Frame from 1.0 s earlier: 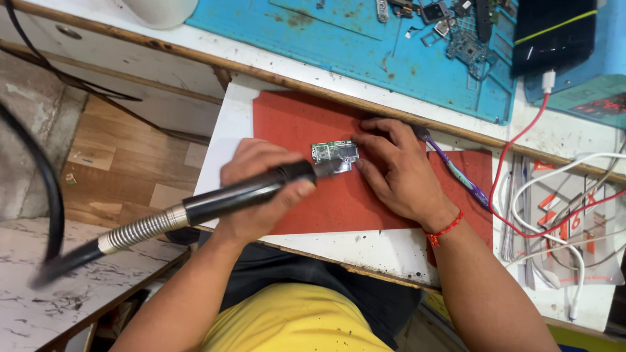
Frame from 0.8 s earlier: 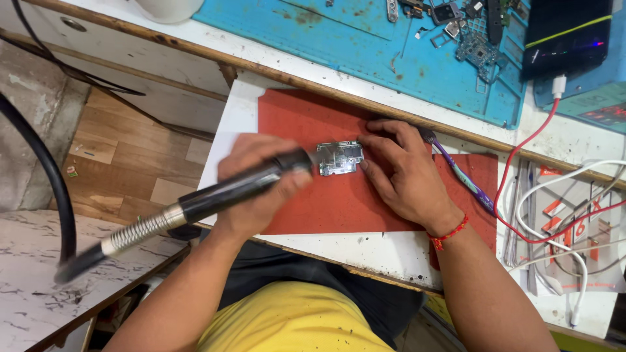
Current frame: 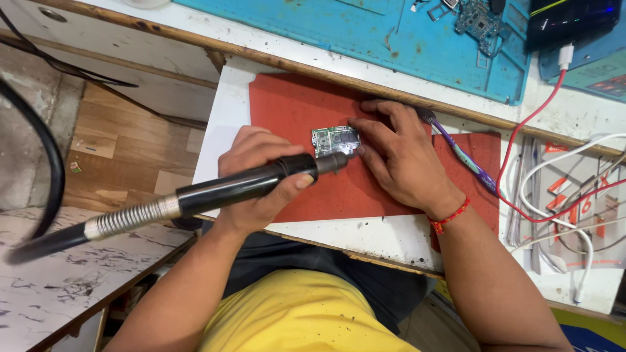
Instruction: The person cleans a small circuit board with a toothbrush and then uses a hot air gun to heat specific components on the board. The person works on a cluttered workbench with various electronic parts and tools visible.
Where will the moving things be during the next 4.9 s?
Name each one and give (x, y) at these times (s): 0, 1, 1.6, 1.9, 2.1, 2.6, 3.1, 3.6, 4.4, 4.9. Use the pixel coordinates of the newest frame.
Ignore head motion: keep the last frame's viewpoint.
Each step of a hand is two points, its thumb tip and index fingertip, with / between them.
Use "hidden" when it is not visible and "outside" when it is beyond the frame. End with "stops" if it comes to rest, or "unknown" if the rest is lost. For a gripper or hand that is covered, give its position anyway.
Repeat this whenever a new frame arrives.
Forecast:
black hot air gun: (225, 192) (230, 197) (212, 179) (221, 189) (215, 183) (216, 183) (224, 181) (228, 187) (232, 196) (215, 183)
left hand: (305, 169)/(291, 147) (314, 174)/(300, 150) (306, 162)/(292, 141) (311, 172)/(296, 148) (306, 162)/(288, 140) (309, 170)/(296, 145) (315, 169)/(297, 137) (317, 178)/(301, 145) (313, 175)/(296, 144) (297, 157)/(284, 140)
right hand: (362, 152)/(354, 122) (363, 152)/(359, 126) (366, 150)/(364, 120) (370, 145)/(365, 117) (370, 146)/(363, 119) (371, 143)/(367, 116) (365, 150)/(361, 120) (362, 151)/(356, 121) (363, 148)/(358, 120) (355, 156)/(355, 115)

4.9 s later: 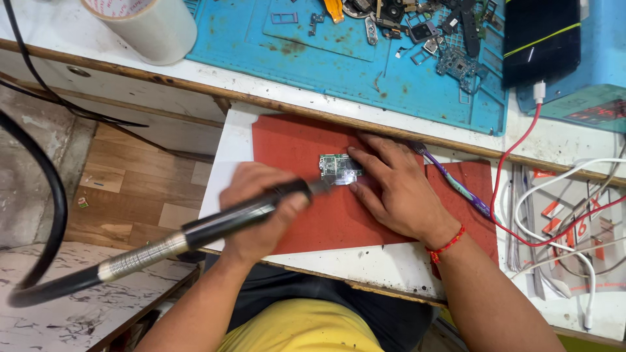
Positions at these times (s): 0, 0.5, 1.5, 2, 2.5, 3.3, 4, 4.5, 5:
black hot air gun: (225, 222) (220, 220) (228, 218) (227, 215) (227, 213) (239, 227) (234, 225) (238, 227) (262, 230)
left hand: (300, 194)/(288, 178) (296, 188)/(280, 169) (308, 198)/(291, 176) (309, 198)/(295, 180) (312, 200)/(300, 181) (318, 210)/(303, 185) (317, 208)/(304, 186) (320, 212)/(304, 184) (275, 234)/(274, 204)
right hand: (355, 187)/(352, 150) (360, 185)/(354, 149) (359, 182)/(353, 152) (359, 183)/(351, 155) (361, 182)/(353, 155) (360, 184)/(355, 158) (360, 185)/(355, 158) (360, 185)/(355, 158) (326, 218)/(309, 179)

